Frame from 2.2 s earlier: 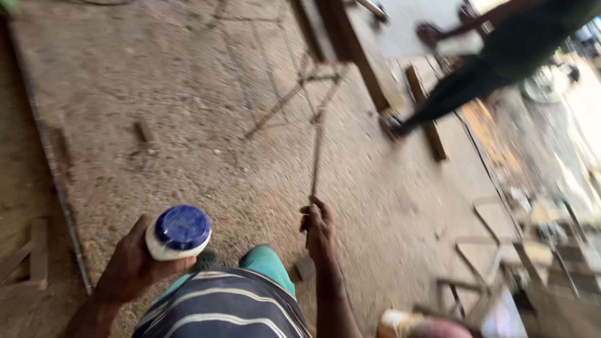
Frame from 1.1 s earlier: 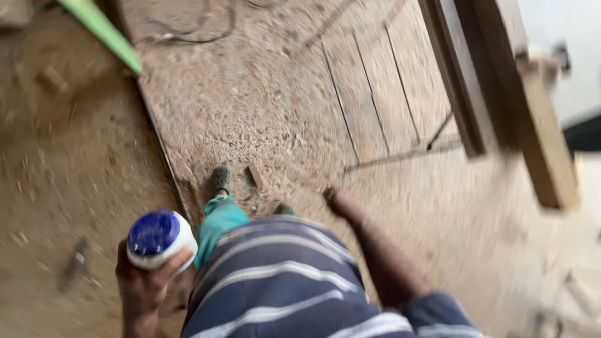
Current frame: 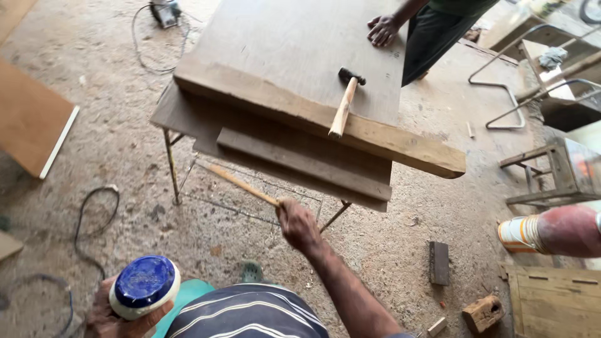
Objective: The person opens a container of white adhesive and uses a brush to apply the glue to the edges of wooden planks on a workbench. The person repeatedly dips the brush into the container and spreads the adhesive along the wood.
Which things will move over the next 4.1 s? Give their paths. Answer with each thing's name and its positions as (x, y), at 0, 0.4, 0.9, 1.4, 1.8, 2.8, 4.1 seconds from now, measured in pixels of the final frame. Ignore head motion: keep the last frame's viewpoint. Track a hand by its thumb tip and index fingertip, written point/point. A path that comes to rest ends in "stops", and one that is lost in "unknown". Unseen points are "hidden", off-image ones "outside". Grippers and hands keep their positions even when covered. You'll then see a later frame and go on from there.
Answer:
white glue jar: (144, 297) (146, 160) (105, 103) (135, 102) (151, 120) (171, 102) (179, 91)
blue jar lid: (145, 281) (165, 157) (127, 109) (152, 101) (167, 105) (289, 111) (216, 109)
thin wooden glue stick: (255, 192) (252, 87) (265, 87) (213, 43) stops
left hand: (167, 308)/(143, 279) (169, 184)/(157, 148) (122, 133)/(124, 99) (152, 126)/(147, 92) (158, 145)/(165, 117) (181, 130)/(168, 94) (210, 87)/(235, 99)
right hand: (281, 207)/(281, 212) (273, 132)/(275, 131) (270, 116)/(275, 116) (134, 123)/(138, 75) (154, 122)/(154, 99) (292, 99)/(306, 103) (201, 121)/(214, 96)

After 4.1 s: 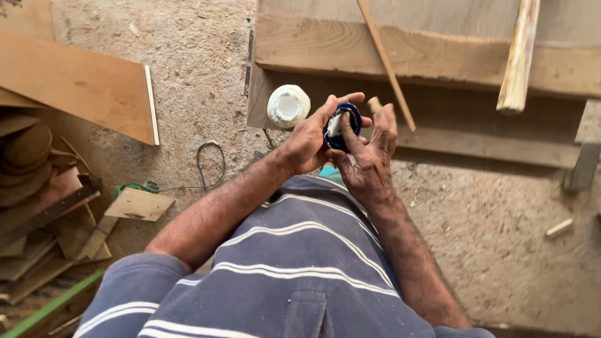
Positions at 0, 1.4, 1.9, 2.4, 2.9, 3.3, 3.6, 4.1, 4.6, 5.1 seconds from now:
white glue jar: (288, 106) (288, 106) (288, 106) (288, 106) (288, 106) (288, 106) (288, 106) (288, 106) (286, 104) (250, 105)
blue jar lid: (342, 127) (258, 141) (274, 141) (274, 147) (269, 144) (244, 106) (264, 62) (284, 28) stops
thin wooden glue stick: (384, 58) (384, 58) (384, 58) (384, 58) (384, 58) (384, 58) (384, 58) (384, 58) (345, 74) (302, 151)
left hand: (329, 98)/(361, 100) (244, 109)/(274, 123) (264, 119)/(290, 124) (266, 120)/(294, 133) (259, 118)/(286, 121) (234, 86)/(254, 82) (243, 24)/(278, 47) (247, 57)/(240, 39) (308, 132)/(280, 90) (277, 131)/(265, 92)
right hand: (329, 154)/(341, 117) (293, 182)/(313, 151) (234, 197)/(259, 148) (243, 197)/(263, 152) (311, 163)/(331, 151) (343, 174)/(361, 152) (315, 142)/(338, 119) (368, 85)/(391, 60) (359, 92)/(357, 86) (311, 178)/(315, 159)

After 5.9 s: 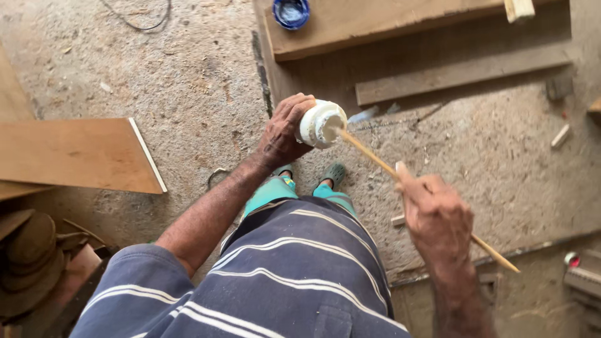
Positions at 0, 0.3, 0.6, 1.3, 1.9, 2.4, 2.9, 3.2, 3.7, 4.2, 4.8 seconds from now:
white glue jar: (320, 124) (326, 138) (325, 138) (287, 108) (261, 111) (264, 106) (253, 105) (254, 114) (251, 125) (198, 60) (169, 32)
thin wooden glue stick: (413, 187) (437, 214) (421, 211) (420, 149) (403, 142) (371, 153) (367, 151) (368, 152) (341, 172) (282, 167) (272, 133)
left hand: (321, 139)/(313, 102) (324, 153)/(321, 116) (322, 151)/(315, 114) (293, 134)/(267, 89) (271, 135)/(243, 97) (272, 131)/(248, 92) (264, 131)/(237, 93) (265, 136)/(236, 97) (258, 147)/(232, 108) (202, 89)/(191, 34) (170, 60)/(169, 4)
right hand: (398, 188)/(398, 169) (399, 193)/(388, 174) (405, 203)/(401, 189) (413, 158)/(416, 149) (390, 156)/(397, 146) (366, 166)/(370, 155) (359, 169)/(359, 165) (361, 168)/(363, 157) (328, 180)/(332, 168) (289, 151)/(299, 143) (279, 120)/(295, 124)

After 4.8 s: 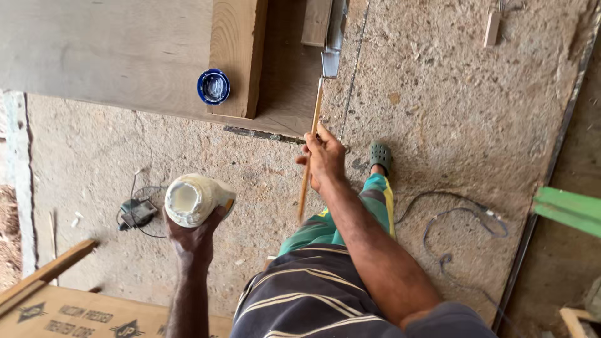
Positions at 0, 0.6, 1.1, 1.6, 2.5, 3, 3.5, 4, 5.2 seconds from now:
white glue jar: (196, 200) (203, 192) (203, 192) (206, 194) (209, 198) (206, 199) (211, 194) (213, 193) (240, 177)
thin wooden glue stick: (311, 148) (309, 161) (307, 173) (303, 157) (300, 177) (297, 199) (297, 203) (314, 199) (344, 150)
left hand: (221, 209)/(180, 189) (227, 204)/(189, 179) (227, 204)/(189, 180) (230, 206)/(190, 181) (233, 209)/(194, 185) (231, 210)/(191, 186) (236, 206)/(195, 179) (236, 205)/(196, 179) (263, 194)/(233, 164)
right hand: (307, 136)/(318, 121) (303, 156)/(313, 139) (304, 155)/(314, 142) (300, 148)/(311, 133) (300, 165)/(312, 150) (295, 188)/(305, 172) (291, 192)/(304, 174) (309, 180)/(317, 164) (364, 163)/(360, 144)

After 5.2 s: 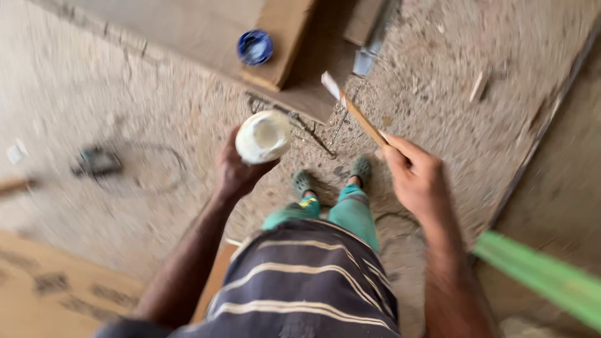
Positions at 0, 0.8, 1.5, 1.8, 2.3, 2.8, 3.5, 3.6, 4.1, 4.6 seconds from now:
white glue jar: (263, 137) (298, 136) (331, 55) (329, 89) (315, 121) (293, 167) (274, 199) (276, 194) (278, 170) (288, 152)
thin wooden glue stick: (374, 134) (426, 139) (453, 8) (435, 2) (434, 62) (433, 28) (422, 27) (433, 23) (413, 72) (428, 73)
left hand: (282, 158)/(258, 123) (303, 156)/(285, 120) (368, 65)/(317, 53) (365, 90)/(316, 89) (350, 122)/(301, 119) (324, 167)/(279, 164) (302, 196)/(266, 200) (303, 191)/(266, 192) (309, 168)/(267, 169) (321, 156)/(276, 150)
right hand: (389, 149)/(389, 134) (391, 144)/(385, 131) (473, 6)/outside (450, 12)/(448, 10) (432, 65)/(423, 57) (394, 56)/(397, 51) (386, 60)/(397, 55) (394, 55)/(406, 51) (416, 75)/(408, 67) (424, 71)/(418, 67)

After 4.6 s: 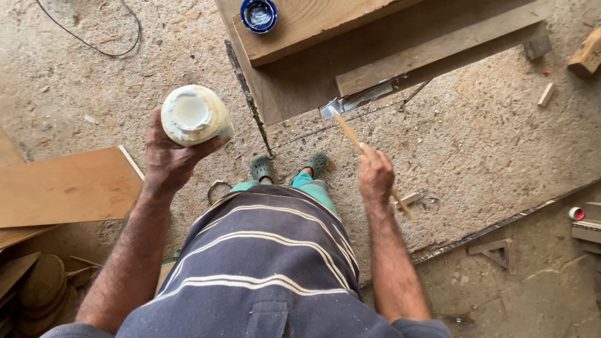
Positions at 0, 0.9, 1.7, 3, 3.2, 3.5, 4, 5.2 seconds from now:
white glue jar: (196, 115) (179, 127) (165, 132) (175, 123) (199, 117) (223, 126) (275, 142) (324, 137)
thin wooden glue stick: (367, 158) (328, 159) (318, 182) (350, 193) (359, 159) (351, 150) (397, 142) (463, 185)
left hand: (221, 143)/(188, 105) (204, 150)/(172, 115) (187, 154)/(155, 119) (197, 146)/(166, 109) (219, 141)/(190, 105) (248, 147)/(211, 116) (300, 155)/(265, 130) (327, 157)/(319, 117)
right hand: (365, 154)/(364, 147) (332, 169)/(334, 159) (311, 160)/(306, 159) (347, 175)/(349, 162) (356, 167)/(361, 150) (352, 161)/(351, 145) (404, 144)/(398, 131) (411, 168)/(400, 156)

